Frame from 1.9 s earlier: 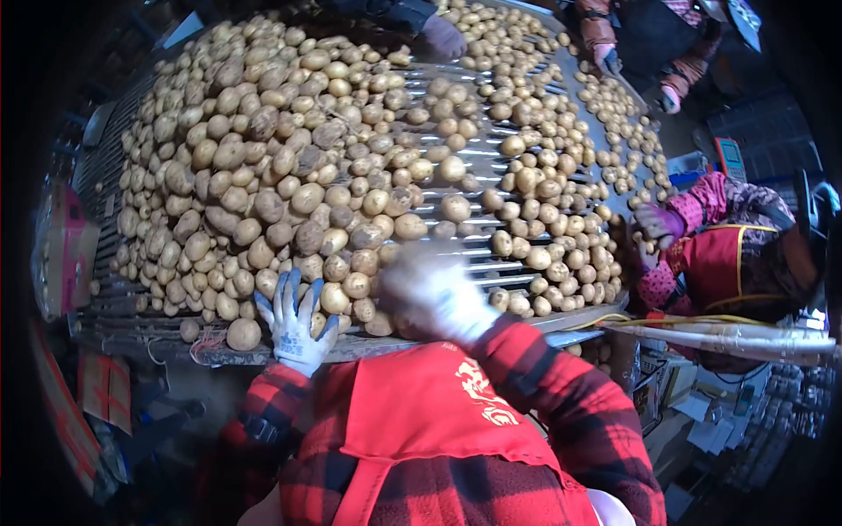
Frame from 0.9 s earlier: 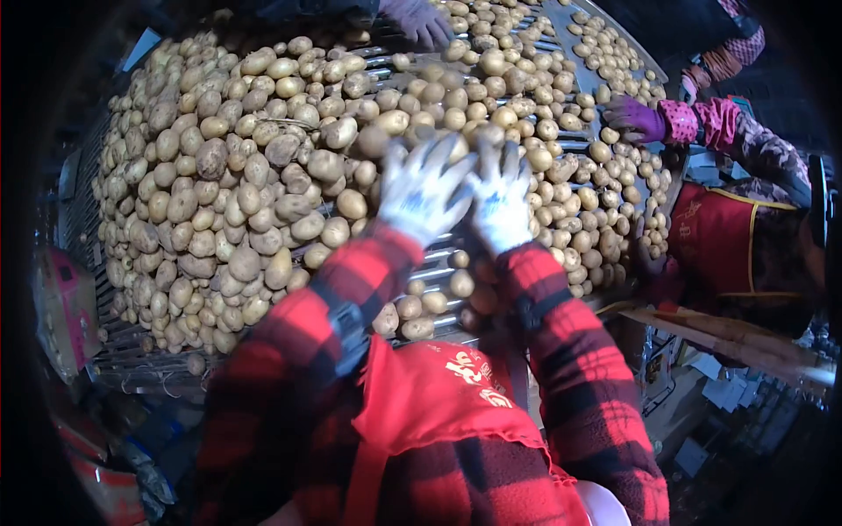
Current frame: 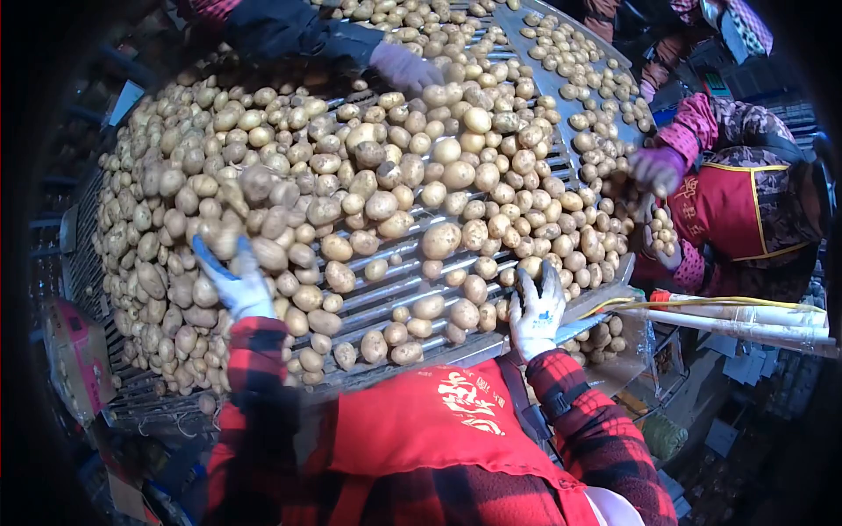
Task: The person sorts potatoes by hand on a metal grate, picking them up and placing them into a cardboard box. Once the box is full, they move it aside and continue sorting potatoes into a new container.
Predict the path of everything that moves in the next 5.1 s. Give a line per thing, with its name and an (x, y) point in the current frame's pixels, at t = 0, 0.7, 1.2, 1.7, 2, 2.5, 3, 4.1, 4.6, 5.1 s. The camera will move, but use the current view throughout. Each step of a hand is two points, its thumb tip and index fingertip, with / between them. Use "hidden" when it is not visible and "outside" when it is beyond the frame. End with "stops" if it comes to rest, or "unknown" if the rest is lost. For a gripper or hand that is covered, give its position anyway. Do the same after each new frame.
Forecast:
large speckled potato: (441, 239) (441, 239) (441, 239) (441, 239) (441, 239) (441, 239) (441, 239) (554, 405) hidden hidden
left hand: (238, 239)/(199, 236) (502, 151)/(496, 121) (170, 180)/(160, 176) (425, 145)/(395, 110) (446, 254)/(447, 201) (470, 144)/(469, 104) (400, 132)/(403, 110) (495, 361)/(523, 336) (493, 359)/(514, 335) (430, 300)/(428, 266)
right hand: (515, 296)/(521, 271) (519, 295)/(524, 275) (521, 295)/(526, 276) (519, 294)/(530, 271) (486, 270)/(523, 231) (484, 135)/(503, 111) (544, 203)/(565, 179) (569, 422)/(582, 394) (598, 381)/(613, 370) (484, 166)/(499, 137)

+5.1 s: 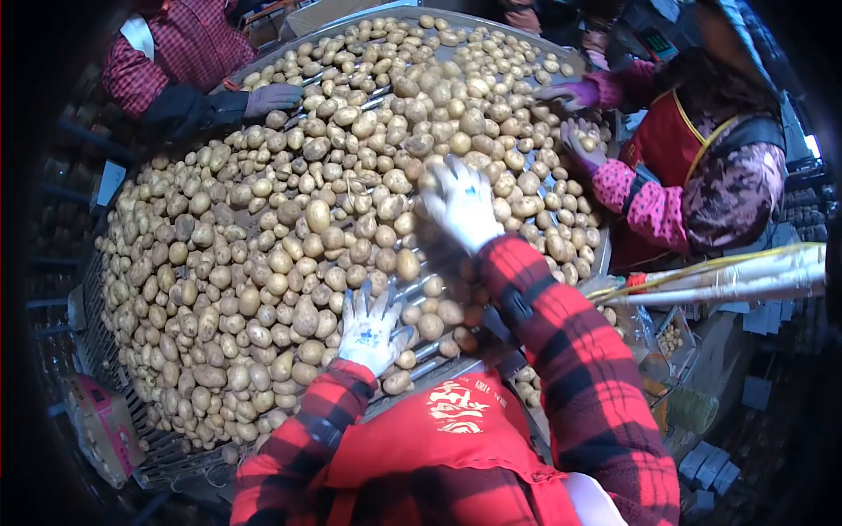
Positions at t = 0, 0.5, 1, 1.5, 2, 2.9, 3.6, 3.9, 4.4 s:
round pale potato: hidden hidden hidden (471, 135) (627, 363) hidden hidden hidden hidden
oval tan potato: hidden hidden hidden (468, 167) (613, 392) (592, 425) hidden hidden hidden
left hand: (406, 333)/(399, 302) (409, 332)/(399, 305) (408, 333)/(399, 307) (407, 333)/(400, 306) (420, 342)/(423, 308) (468, 391)/(494, 360) (379, 303)/(369, 268) (359, 271)/(343, 240) (407, 280)/(411, 240)
right hand: (427, 200)/(435, 169) (430, 184)/(424, 159) (458, 138)/(458, 111) (480, 149)/(457, 128) (643, 384)/(616, 340) (619, 423)/(625, 419) (438, 199)/(440, 170) (372, 208)/(367, 196) (475, 238)/(482, 207)

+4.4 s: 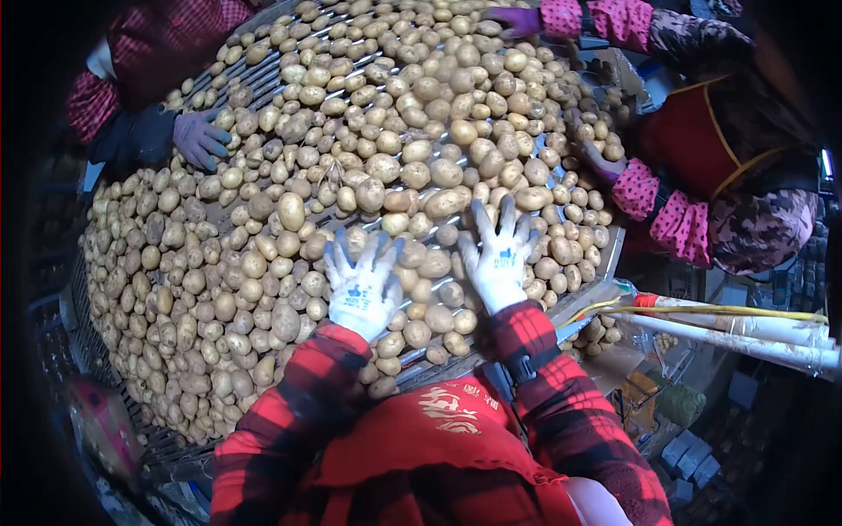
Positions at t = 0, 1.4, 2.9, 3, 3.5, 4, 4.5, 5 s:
handful of small potatoes: hidden (337, 260) (302, 281) (297, 286) (260, 308) (283, 301) (302, 305) (310, 309)
left hand: (391, 285)/(395, 241) (322, 237)/(352, 223) (287, 251)/(299, 254) (278, 251)/(287, 260) (237, 280)/(247, 255) (261, 271)/(279, 248) (277, 276)/(300, 254) (290, 276)/(313, 270)
right hand: (469, 238)/(479, 202) (341, 179)/(337, 161) (326, 163)/(320, 150) (319, 178)/(315, 160) (338, 265)/(332, 251) (307, 179)/(301, 163) (314, 206)/(321, 201) (343, 163)/(338, 149)

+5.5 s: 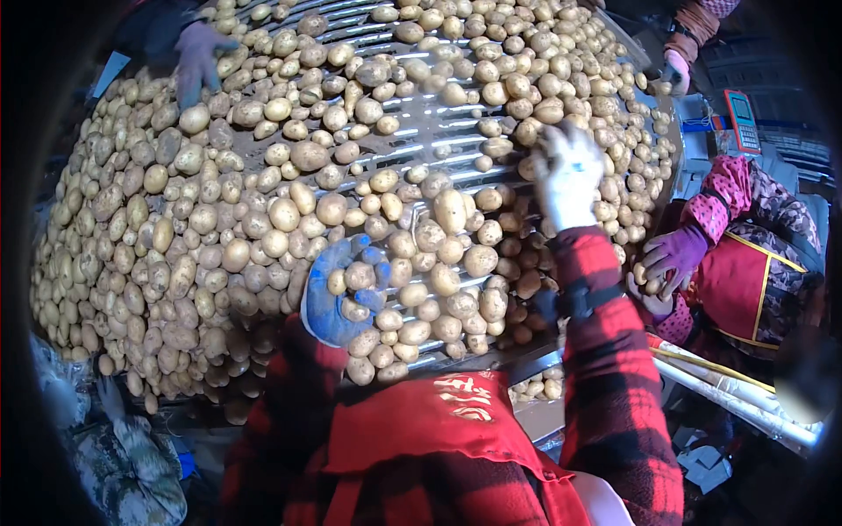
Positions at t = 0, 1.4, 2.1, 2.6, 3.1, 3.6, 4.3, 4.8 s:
handful of small potatoes: (353, 287) (377, 290) (364, 305) (369, 301) (496, 353) (538, 345) (586, 335) (659, 414)
left hand: (351, 244)/(370, 251) (354, 257)/(385, 244) (349, 270)/(373, 272) (347, 262)/(383, 252) (497, 319)/(501, 292) (562, 328)/(573, 308) (553, 293)/(558, 270) (536, 360)/(559, 343)
right hand: (535, 153)/(538, 134) (423, 194)/(411, 181) (427, 206)/(419, 195) (507, 254)/(492, 232) (518, 366)/(519, 336) (566, 296)/(555, 274) (615, 333)/(606, 314) (666, 414)/(664, 405)

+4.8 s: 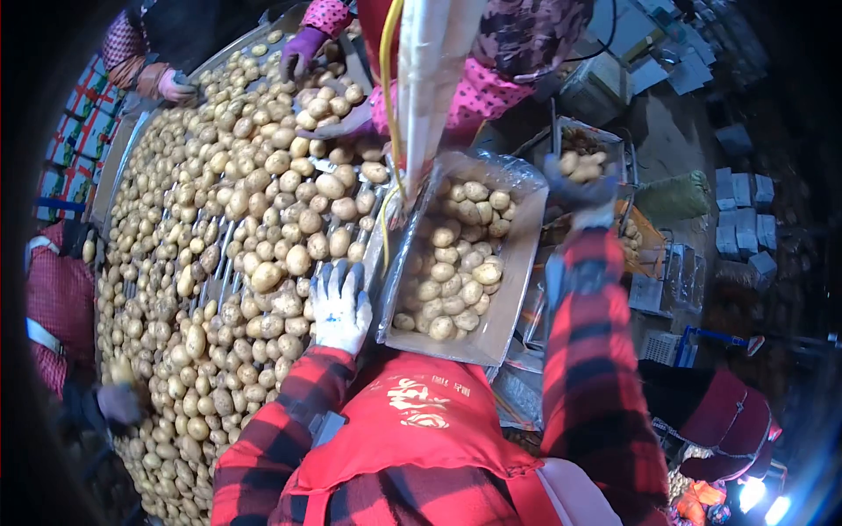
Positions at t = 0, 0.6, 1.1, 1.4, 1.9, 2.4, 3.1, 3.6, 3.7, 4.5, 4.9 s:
left hand: (361, 296)/(357, 265) (332, 329)/(322, 302) (247, 359)/(227, 346) (244, 348)/(223, 337) (245, 347)/(224, 336) (244, 348)/(224, 336) (243, 353)/(224, 338) (242, 359)/(230, 342) (231, 356)/(235, 339) (236, 372)/(243, 349) (221, 363)/(238, 352)
right hand: (590, 153)/(570, 151) (341, 327)/(325, 297) (281, 343)/(249, 306) (232, 291)/(227, 247) (187, 226)/(186, 203) (166, 217)/(163, 181) (310, 311)/(294, 293) (255, 274)/(259, 269) (249, 274)/(255, 265) (250, 250)/(248, 233) (228, 308)/(222, 293)

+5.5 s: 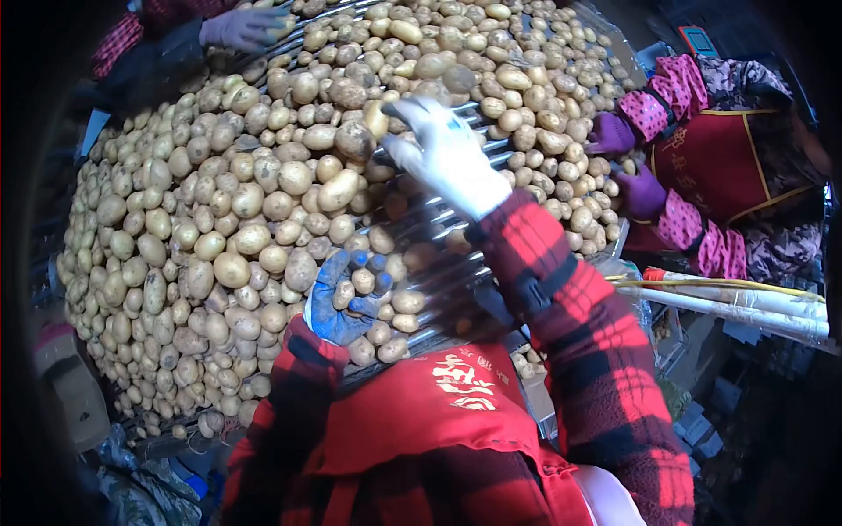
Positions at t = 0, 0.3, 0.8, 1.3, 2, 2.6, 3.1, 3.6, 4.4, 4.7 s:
handful of small potatoes: (355, 287) (331, 295) (344, 299) (331, 312) (302, 325) (295, 332) (435, 365) (505, 383) (514, 391) (462, 375)
oblong yellow potato: hidden hidden hidden (388, 165) (322, 161) (399, 285) (570, 395) (561, 423) hidden hidden
large round potato: hidden hidden hidden hidden (282, 157) (393, 217) (587, 345) hidden hidden hidden
oval brownish potato: hidden hidden hidden hidden hidden (354, 247) (567, 356) hidden hidden hidden
left hand: (339, 253)/(356, 261) (319, 258)/(329, 262) (330, 272)/(354, 272) (314, 286)/(339, 283) (293, 294)/(308, 297) (277, 296)/(299, 293) (434, 326)/(462, 336) (522, 351)/(541, 359) (530, 366)/(540, 372) (476, 345)/(492, 345)
right hand: (389, 142)/(392, 111) (313, 163)/(313, 134) (387, 151)/(366, 131) (366, 129)/(356, 135) (277, 150)/(290, 158) (407, 234)/(358, 256) (604, 371)/(577, 357) (585, 420)/(573, 391) (657, 441)/(655, 428) (600, 349)/(606, 333)

